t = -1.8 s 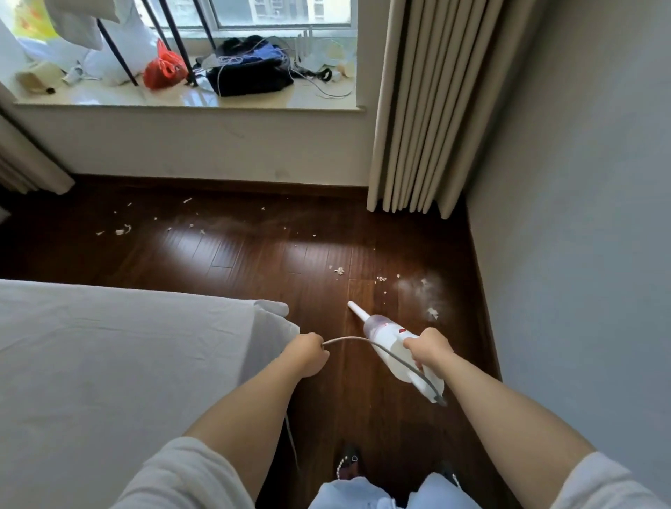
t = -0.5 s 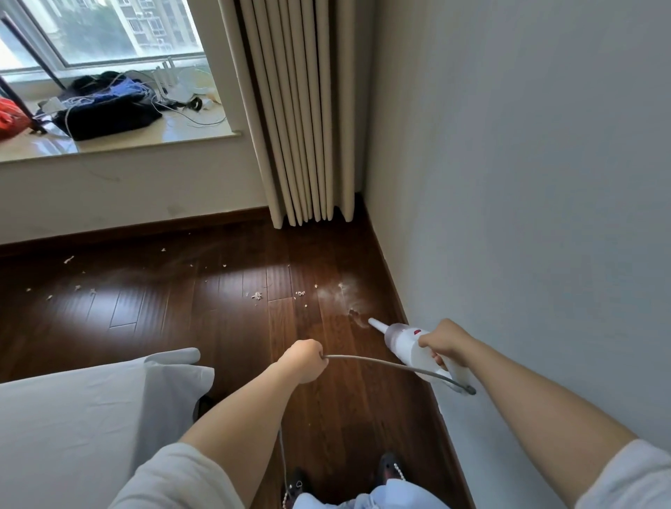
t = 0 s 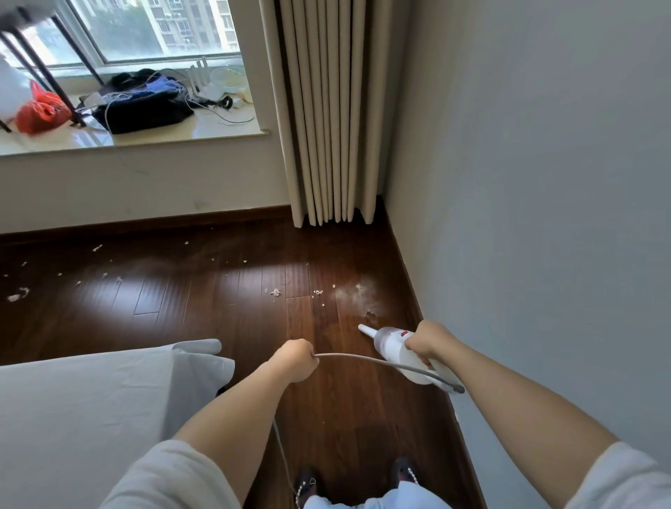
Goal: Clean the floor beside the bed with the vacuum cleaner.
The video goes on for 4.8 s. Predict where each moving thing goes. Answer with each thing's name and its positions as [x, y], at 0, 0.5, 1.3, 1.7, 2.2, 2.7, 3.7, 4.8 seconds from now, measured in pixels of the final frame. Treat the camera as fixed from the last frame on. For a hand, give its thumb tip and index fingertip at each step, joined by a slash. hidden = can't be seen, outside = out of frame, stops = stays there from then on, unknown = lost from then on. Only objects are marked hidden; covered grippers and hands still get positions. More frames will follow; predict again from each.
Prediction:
white handheld vacuum cleaner: [403, 352] [419, 357] [437, 353] [390, 347] [405, 344] [450, 341] [366, 332] [462, 331]
gray power cord: [369, 359] [384, 368] [392, 368] [363, 355] [378, 349] [407, 359] [332, 349] [419, 353]
left hand: [316, 353]/[312, 355] [332, 355]/[326, 356] [340, 354]/[333, 357] [312, 355]/[308, 359] [330, 348]/[325, 354] [356, 350]/[350, 352] [283, 364]/[279, 369] [368, 353]/[363, 355]
right hand: [419, 349]/[420, 349] [433, 354]/[440, 360] [446, 352]/[450, 355] [398, 343]/[405, 341] [420, 335]/[425, 342] [462, 338]/[468, 342] [369, 322]/[375, 326] [471, 324]/[473, 331]

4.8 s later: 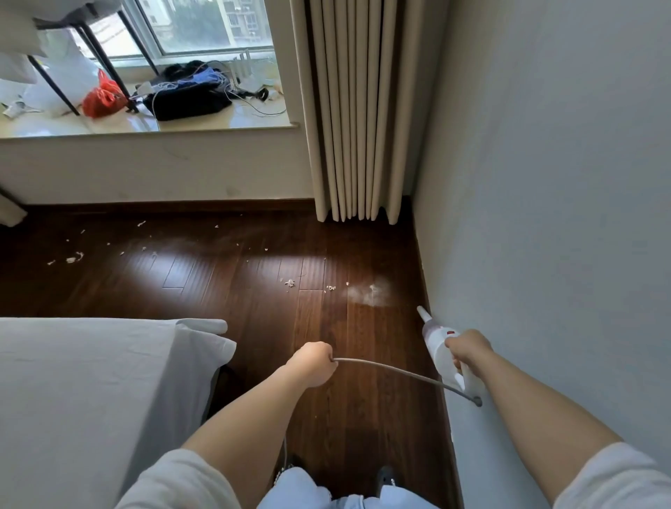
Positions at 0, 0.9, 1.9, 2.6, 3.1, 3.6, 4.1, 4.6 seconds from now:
white handheld vacuum cleaner: [443, 349] [340, 316] [425, 316] [377, 304] [336, 307] [403, 309] [428, 305] [380, 296]
gray power cord: [388, 366] [310, 323] [380, 318] [344, 307] [311, 305] [369, 305] [384, 313] [344, 305]
left hand: [333, 357]/[331, 358] [261, 322]/[262, 327] [332, 303]/[328, 308] [296, 309]/[293, 315] [265, 307]/[263, 313] [321, 299]/[318, 307] [336, 311]/[331, 317] [301, 316]/[297, 322]
right hand: [453, 344]/[456, 351] [348, 306]/[354, 314] [437, 309]/[438, 316] [385, 293]/[389, 300] [345, 293]/[353, 300] [416, 300]/[417, 307] [438, 297]/[441, 306] [385, 284]/[392, 291]

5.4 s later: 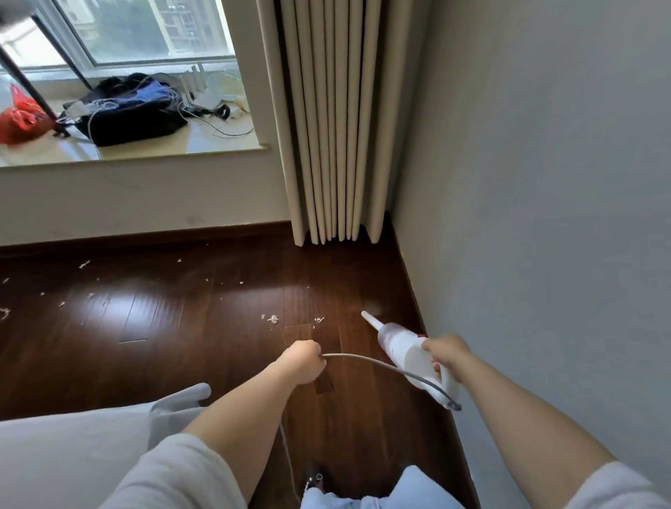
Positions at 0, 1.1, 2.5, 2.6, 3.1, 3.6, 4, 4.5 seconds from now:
white handheld vacuum cleaner: [408, 355] [427, 351] [405, 341] [395, 342] [428, 335] [444, 330] [406, 335] [453, 335]
gray power cord: [372, 360] [405, 348] [377, 344] [371, 345] [391, 345] [400, 350] [383, 346] [411, 354]
left hand: [320, 354]/[314, 359] [359, 345]/[351, 350] [329, 351]/[324, 359] [323, 352]/[317, 358] [341, 346]/[333, 354] [348, 350]/[343, 355] [335, 352]/[331, 359] [360, 350]/[353, 357]
right hand: [424, 345]/[429, 353] [445, 337]/[448, 345] [413, 328]/[419, 335] [405, 330]/[410, 336] [440, 324]/[443, 331] [451, 324]/[456, 328] [418, 328]/[427, 331] [464, 332]/[469, 335]

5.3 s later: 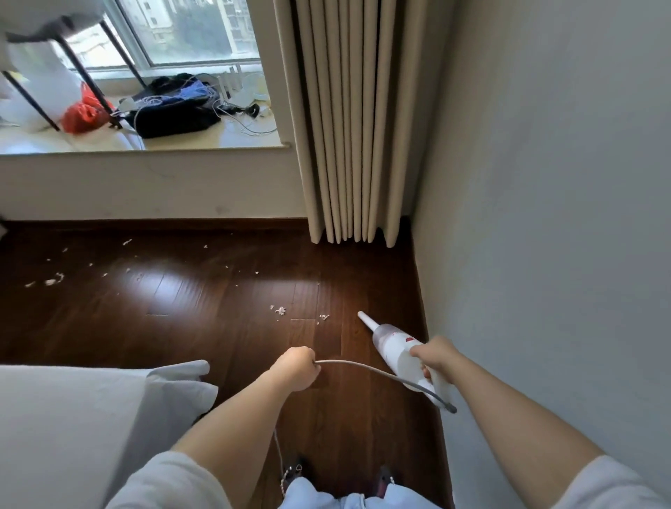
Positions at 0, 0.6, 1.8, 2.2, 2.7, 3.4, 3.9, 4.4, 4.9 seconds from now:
white handheld vacuum cleaner: [401, 354] [354, 349] [327, 346] [336, 351] [307, 334] [300, 323] [300, 307] [313, 308] [317, 311]
gray power cord: [367, 366] [321, 374] [300, 375] [319, 367] [275, 358] [284, 338] [265, 343] [292, 336] [303, 328]
left hand: [316, 361]/[312, 366] [271, 387]/[269, 391] [249, 387]/[248, 391] [272, 377]/[270, 380] [225, 372]/[227, 375] [236, 348]/[237, 353] [216, 362]/[217, 365] [245, 347]/[243, 355] [257, 339]/[255, 346]
right hand: [411, 352]/[419, 357] [359, 347]/[371, 342] [332, 346]/[347, 343] [342, 349]/[355, 346] [307, 332]/[322, 333] [303, 314]/[320, 312] [301, 304]/[313, 309] [316, 302]/[332, 301] [324, 303]/[338, 306]

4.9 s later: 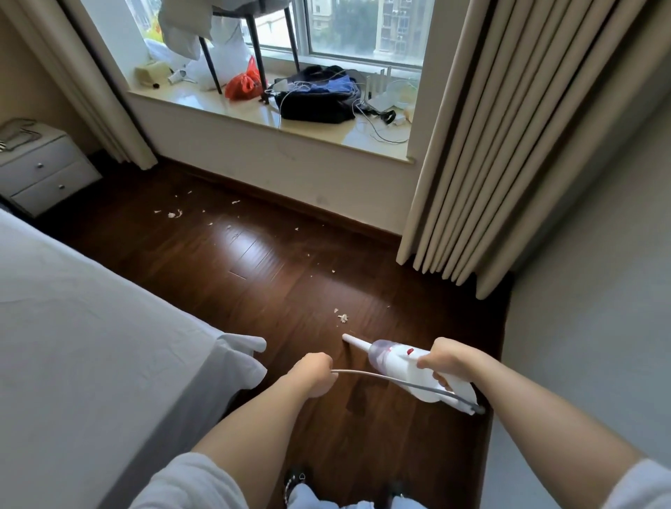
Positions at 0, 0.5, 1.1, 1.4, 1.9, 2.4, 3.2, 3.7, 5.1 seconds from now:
white handheld vacuum cleaner: [406, 366] [375, 353] [358, 352] [354, 341] [354, 336] [334, 335] [317, 351] [364, 340] [391, 354]
gray power cord: [384, 377] [347, 377] [341, 361] [331, 358] [317, 366] [307, 356] [299, 358] [327, 360] [372, 363]
left hand: [335, 367]/[330, 371] [300, 375]/[296, 379] [293, 362]/[291, 364] [284, 360]/[281, 361] [269, 366]/[266, 372] [259, 357]/[259, 358] [254, 353]/[254, 354] [281, 355]/[279, 359] [325, 354]/[321, 356]
right hand: [417, 362]/[430, 370] [377, 350]/[392, 359] [364, 341]/[381, 341] [361, 336]/[373, 340] [355, 332]/[370, 341] [338, 329]/[351, 333] [325, 342]/[343, 345] [367, 338]/[382, 342] [400, 343]/[413, 352]

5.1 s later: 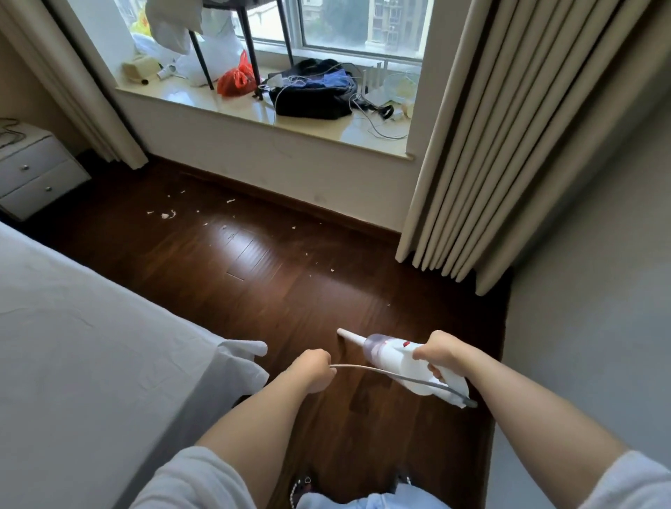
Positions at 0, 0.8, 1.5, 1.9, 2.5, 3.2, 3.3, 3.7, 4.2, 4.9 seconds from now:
white handheld vacuum cleaner: [402, 362] [466, 352] [430, 293] [389, 269] [365, 230] [378, 220] [381, 217] [359, 223] [315, 254] [317, 241]
gray power cord: [383, 372] [426, 370] [396, 307] [375, 280] [349, 248] [363, 240] [363, 244] [348, 248] [313, 264] [305, 263]
left hand: [334, 364]/[330, 366] [379, 357]/[371, 360] [355, 294]/[350, 298] [337, 269]/[333, 275] [314, 251]/[310, 259] [331, 248]/[328, 257] [328, 253]/[325, 260] [315, 261]/[312, 268] [279, 279]/[280, 287] [269, 280]/[267, 287]
right hand: [411, 351]/[423, 359] [473, 353]/[482, 355] [436, 292]/[446, 299] [400, 268]/[409, 275] [369, 225]/[380, 232] [382, 215]/[388, 221] [384, 217]/[387, 224] [362, 218]/[371, 220] [321, 248]/[327, 247] [321, 240]/[328, 235]

